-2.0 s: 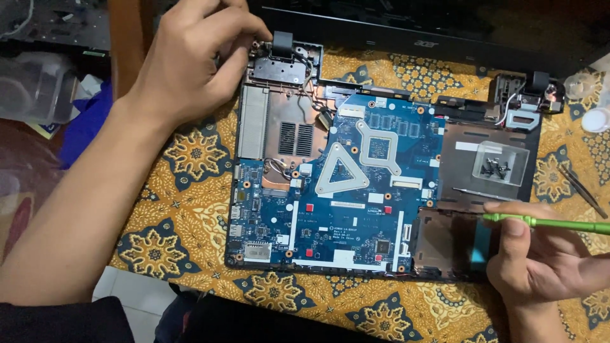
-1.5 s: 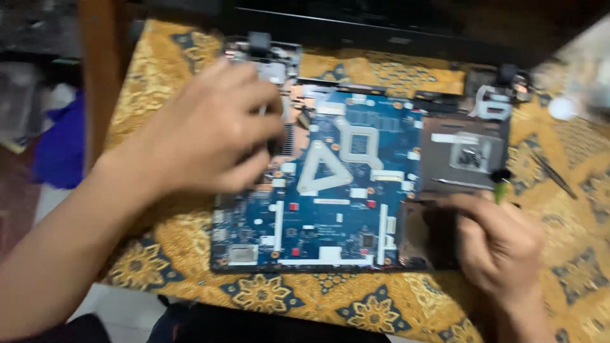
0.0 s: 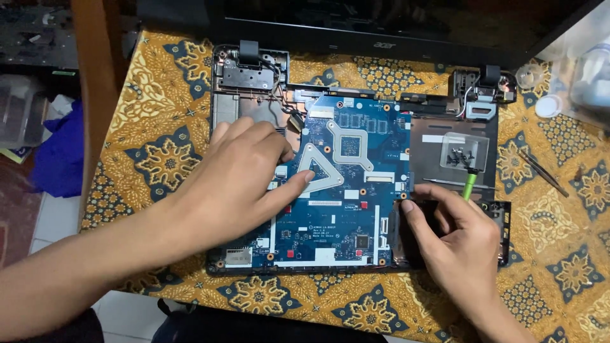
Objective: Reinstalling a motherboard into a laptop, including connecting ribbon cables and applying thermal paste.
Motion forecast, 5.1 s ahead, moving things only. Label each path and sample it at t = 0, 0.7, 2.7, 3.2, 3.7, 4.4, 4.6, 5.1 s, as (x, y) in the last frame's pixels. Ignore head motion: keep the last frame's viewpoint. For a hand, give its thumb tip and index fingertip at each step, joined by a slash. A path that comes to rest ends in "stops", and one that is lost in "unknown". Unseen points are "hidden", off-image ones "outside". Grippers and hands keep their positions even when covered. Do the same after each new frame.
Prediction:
blue laptop motherboard: (324, 189) (324, 189) (332, 193) (335, 193) (331, 192) (322, 191) stops
green screwdriver: (468, 189) (468, 189) (470, 187) hidden hidden (467, 185) (470, 186) (499, 197)
left hand: (309, 177)/(287, 164) (312, 176)/(288, 166) (204, 65)/(164, 107) (223, 74)/(175, 113) (206, 95)/(195, 83) (211, 96)/(176, 132) (207, 100)/(174, 134) (217, 95)/(207, 106)
right hand: (409, 206)/(417, 189) (411, 208)/(419, 190) (421, 201)/(423, 189) (428, 201)/(430, 188) (419, 201)/(423, 191) (416, 203)/(419, 190) (423, 207)/(424, 196) (465, 230)/(454, 203)

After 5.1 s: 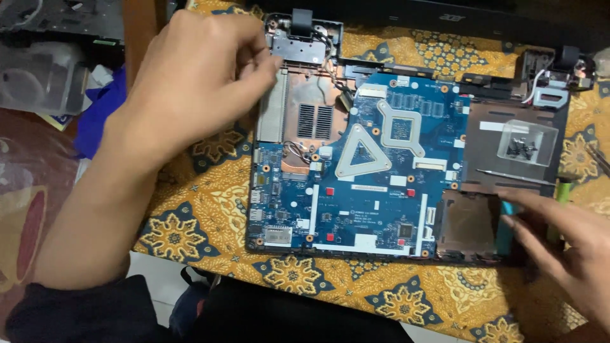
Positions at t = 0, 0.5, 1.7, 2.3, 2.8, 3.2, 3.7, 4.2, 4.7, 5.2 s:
green screwdriver: (562, 193) outside outside outside outside outside outside hidden hidden hidden
small clear box of screws: (526, 144) (526, 144) outside outside outside outside hidden hidden hidden hidden
left hand: (267, 64)/(255, 75) (316, 102)/(325, 73) (308, 100)/(326, 57) (309, 100)/(323, 62) (289, 186)/(308, 132) (304, 166)/(310, 151) (272, 153)/(308, 129) (254, 108)/(283, 76) (264, 124)/(239, 147) (251, 152)/(224, 179)
right hand: (515, 227)/(504, 197) (515, 162)/(568, 137) outside outside (458, 169)/(481, 133) (443, 166)/(467, 136) (461, 154)/(466, 147) (468, 155)/(462, 154) (381, 194)/(407, 122) (325, 274)/(311, 146)

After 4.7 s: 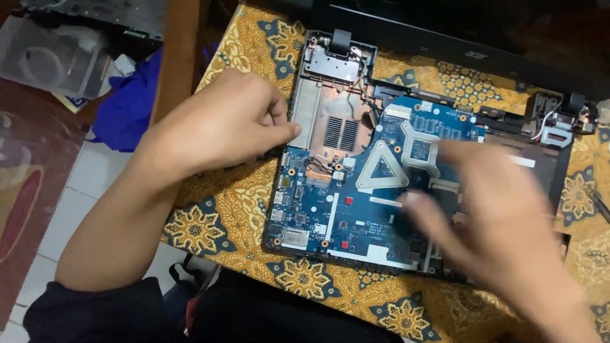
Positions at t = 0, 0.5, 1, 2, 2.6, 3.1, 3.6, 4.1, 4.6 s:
left hand: (296, 132)/(271, 151) (282, 157)/(256, 179) (286, 161)/(267, 170) (288, 155)/(279, 169) (276, 157)/(271, 175) (286, 155)/(270, 182) (282, 153)/(276, 171) stops
right hand: (401, 210)/(430, 146) (336, 281)/(338, 158) (337, 276)/(341, 150) (320, 255)/(340, 153) (330, 272)/(332, 169) (320, 258)/(342, 168) (318, 241)/(346, 169) (316, 238)/(341, 169) (315, 238)/(340, 168)

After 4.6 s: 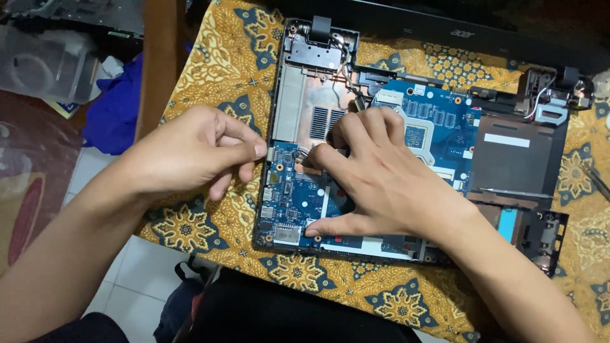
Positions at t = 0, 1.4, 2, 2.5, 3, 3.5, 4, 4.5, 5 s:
left hand: (265, 149)/(268, 167) (267, 186)/(275, 165) (265, 186)/(275, 160) (266, 182)/(274, 162) (263, 194)/(274, 164) (263, 202)/(266, 155) (256, 239)/(252, 238) (251, 236)/(247, 238) (248, 230)/(245, 243)
right hand: (307, 233)/(328, 160) (310, 237)/(337, 155) (307, 235)/(335, 154) (308, 232)/(327, 155) (305, 230)/(340, 154) (308, 227)/(332, 157) (310, 225)/(327, 160) (311, 225)/(323, 166) (316, 226)/(319, 168)

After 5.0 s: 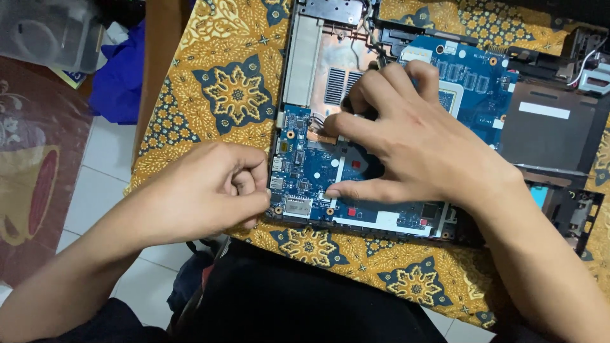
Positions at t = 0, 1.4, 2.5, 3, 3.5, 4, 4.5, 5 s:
left hand: (254, 199)/(252, 212) (248, 196)/(264, 203) (261, 204)/(259, 207) (252, 192)/(256, 202) (257, 205)/(253, 225) (261, 205)/(255, 208) (268, 200)/(265, 205) (265, 200)/(263, 206)

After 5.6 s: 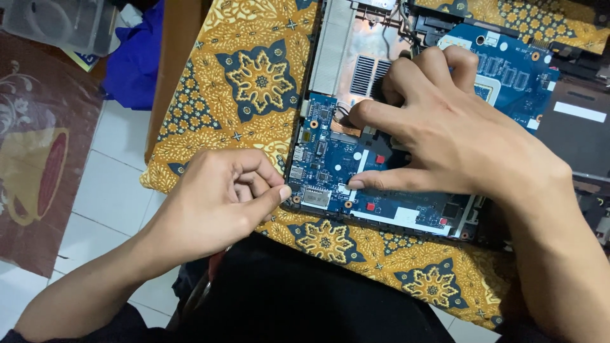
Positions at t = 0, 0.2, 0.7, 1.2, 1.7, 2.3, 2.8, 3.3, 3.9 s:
blue laptop motherboard: (421, 143) (421, 142) (421, 146) (434, 143) (427, 145) stops
left hand: (282, 193)/(280, 201) (283, 193)/(281, 202) (301, 186)/(282, 159) (345, 224)/(385, 105) (337, 219)/(383, 107) (335, 223)/(386, 110) (330, 215)/(382, 108) (342, 216)/(391, 113) (338, 217)/(389, 102)
right hand: (352, 185)/(356, 123) (353, 188)/(353, 124) (415, 187)/(453, 107) (492, 214)/(492, 210) (479, 241)/(491, 218) (477, 230)/(489, 204) (495, 213)/(485, 225) (499, 216)/(483, 235) (497, 216)/(490, 232)

